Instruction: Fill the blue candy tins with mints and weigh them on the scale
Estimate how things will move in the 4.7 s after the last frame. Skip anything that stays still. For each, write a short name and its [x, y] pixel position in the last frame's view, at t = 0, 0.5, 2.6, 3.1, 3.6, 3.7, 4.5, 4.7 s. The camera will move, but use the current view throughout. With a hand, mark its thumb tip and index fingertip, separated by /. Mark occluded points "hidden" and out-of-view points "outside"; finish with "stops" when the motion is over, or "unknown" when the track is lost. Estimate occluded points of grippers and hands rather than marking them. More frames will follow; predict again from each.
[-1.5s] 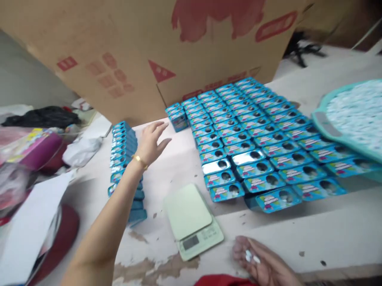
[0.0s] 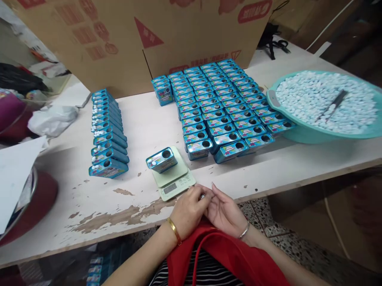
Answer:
blue candy tin: [109, 168] [109, 168] [109, 168] [112, 168] [167, 159] [166, 158] [163, 160] [163, 160]
left hand: [207, 202]/[212, 197] [183, 174]/[187, 171] [155, 104]/[155, 96] [114, 174]/[111, 173] [169, 160]/[165, 160] [172, 161]/[168, 156] [204, 207]/[209, 204] [202, 204]/[206, 202]

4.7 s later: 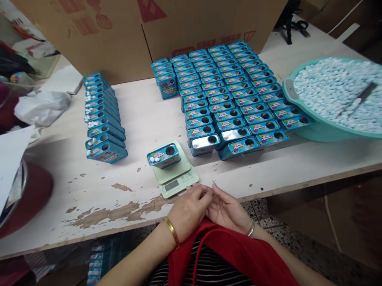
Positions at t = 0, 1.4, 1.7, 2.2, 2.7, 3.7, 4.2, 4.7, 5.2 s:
blue candy tin: [164, 156] [164, 156] [164, 156] [164, 156] [164, 156] [159, 98] [169, 89] stops
blue candy tin: [106, 151] [106, 151] [106, 151] [106, 151] [106, 151] [106, 151] [106, 151] [116, 150] [165, 155]
left hand: [206, 204]/[210, 201] [128, 158]/[124, 153] [134, 160]/[133, 157] [164, 172]/[166, 160] [155, 173]/[153, 154] [159, 100]/[156, 93] [134, 113]/[127, 105] [120, 153]/[117, 155] [170, 158]/[164, 148]
right hand: [210, 185]/[197, 187] [216, 178]/[208, 179] [216, 178]/[208, 179] [208, 181]/[200, 185] [210, 185]/[206, 184] [208, 178]/[199, 183] [206, 182]/[197, 185] [207, 186]/[200, 186] [209, 187]/[202, 186]

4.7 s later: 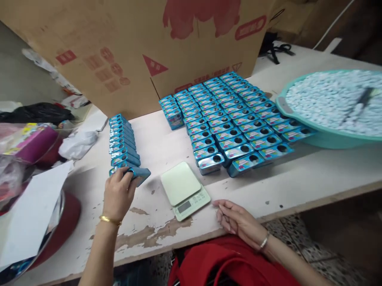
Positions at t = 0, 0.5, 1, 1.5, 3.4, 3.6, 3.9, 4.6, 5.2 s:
blue candy tin: [137, 174] [178, 176] stops
handful of white mints: hidden hidden hidden hidden [346, 88] [294, 109] [204, 145] [180, 169] [196, 166]
left hand: [140, 177]/[138, 179] [181, 179]/[176, 170] [153, 196]/[150, 187] [173, 197]/[169, 180] unknown
right hand: [220, 205]/[214, 205] [222, 206]/[216, 205] [220, 210]/[218, 207] [203, 193]/[207, 198] [339, 71]/[335, 77] [317, 84]/[316, 89] [199, 150]/[202, 153] [179, 176]/[173, 169] [192, 166]/[190, 166]

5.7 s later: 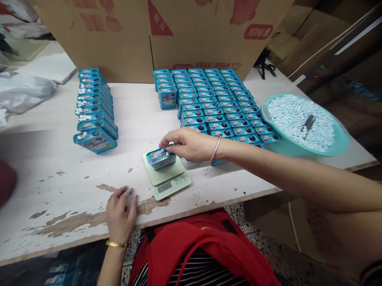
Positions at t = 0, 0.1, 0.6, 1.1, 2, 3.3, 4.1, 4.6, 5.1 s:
blue candy tin: [161, 158] [161, 158] [161, 158] [161, 158] [161, 158] [166, 102] [169, 104] stops
blue candy tin: [95, 140] [95, 140] [95, 140] [95, 140] [95, 140] [95, 140] [120, 140] [161, 154] [160, 155]
handful of white mints: [168, 150] [171, 149] [188, 142] hidden hidden hidden [218, 193] [207, 200] [208, 193]
left hand: [136, 197]/[133, 189] [136, 197]/[133, 189] [136, 197]/[133, 189] [136, 198]/[133, 190] [136, 198]/[133, 190] [165, 101]/[161, 89] [124, 142]/[120, 144] [167, 154]/[161, 144] [123, 173]/[119, 166]
right hand: [169, 148]/[160, 151] [168, 147]/[159, 151] [186, 143]/[180, 138] [168, 146]/[160, 145] [170, 136]/[177, 143] [209, 175]/[208, 189] [214, 182]/[211, 189] [205, 197]/[202, 196] [199, 192]/[197, 195]

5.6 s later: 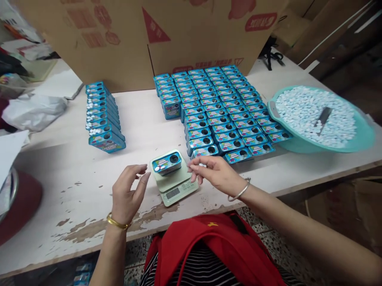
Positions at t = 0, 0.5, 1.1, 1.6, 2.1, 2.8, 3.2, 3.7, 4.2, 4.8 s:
blue candy tin: [167, 164] [167, 164] [167, 164] [167, 164] [167, 164] [167, 164] [167, 164] [173, 113] stops
blue candy tin: [107, 141] [107, 141] [107, 141] [107, 141] [107, 141] [107, 141] [107, 141] [107, 141] [107, 140] [127, 150]
handful of white mints: [202, 165] [173, 157] hidden hidden hidden hidden hidden hidden hidden hidden
handful of white mints: hidden hidden hidden hidden hidden [176, 155] [197, 163] [205, 190] [197, 191] [208, 199]
left hand: [148, 176]/[148, 168] [145, 181]/[147, 176] [167, 187]/[163, 167] [156, 175]/[158, 165] [137, 190]/[139, 184] [145, 195]/[144, 191] [169, 175]/[157, 152] [172, 117]/[170, 109] [122, 141]/[113, 135] [129, 151]/[124, 152]
right hand: [189, 167]/[188, 171] [172, 160]/[166, 160] [240, 124]/[239, 122] [287, 121]/[296, 117] [306, 116]/[308, 113] [172, 160]/[172, 158] [195, 159]/[191, 158] [198, 180]/[192, 185] [191, 191]/[188, 195] [203, 204]/[197, 200]

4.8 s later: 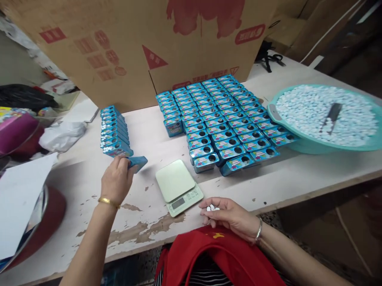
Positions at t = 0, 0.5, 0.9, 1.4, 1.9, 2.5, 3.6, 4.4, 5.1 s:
blue candy tin: [136, 163] [175, 170] [174, 173] [174, 173] [174, 173] [174, 173] [170, 180] [174, 186] [170, 173]
handful of white mints: [211, 208] [220, 210] [213, 199] hidden hidden hidden hidden hidden hidden
handful of white mints: hidden hidden hidden hidden hidden hidden [189, 190] [191, 191] [212, 198]
left hand: [137, 164]/[133, 165] [182, 173]/[176, 165] [151, 206]/[146, 200] [155, 212]/[151, 206] [155, 212]/[151, 205] [156, 212]/[152, 205] [165, 188]/[174, 178] [168, 190]/[171, 180] [149, 182]/[144, 169]
right hand: [204, 214]/[201, 209] [212, 213]/[209, 210] [204, 203]/[205, 202] [175, 173]/[173, 175] [173, 167]/[170, 169] [202, 193]/[203, 190] [188, 176]/[185, 181] [191, 179]/[187, 183] [209, 193]/[206, 192]

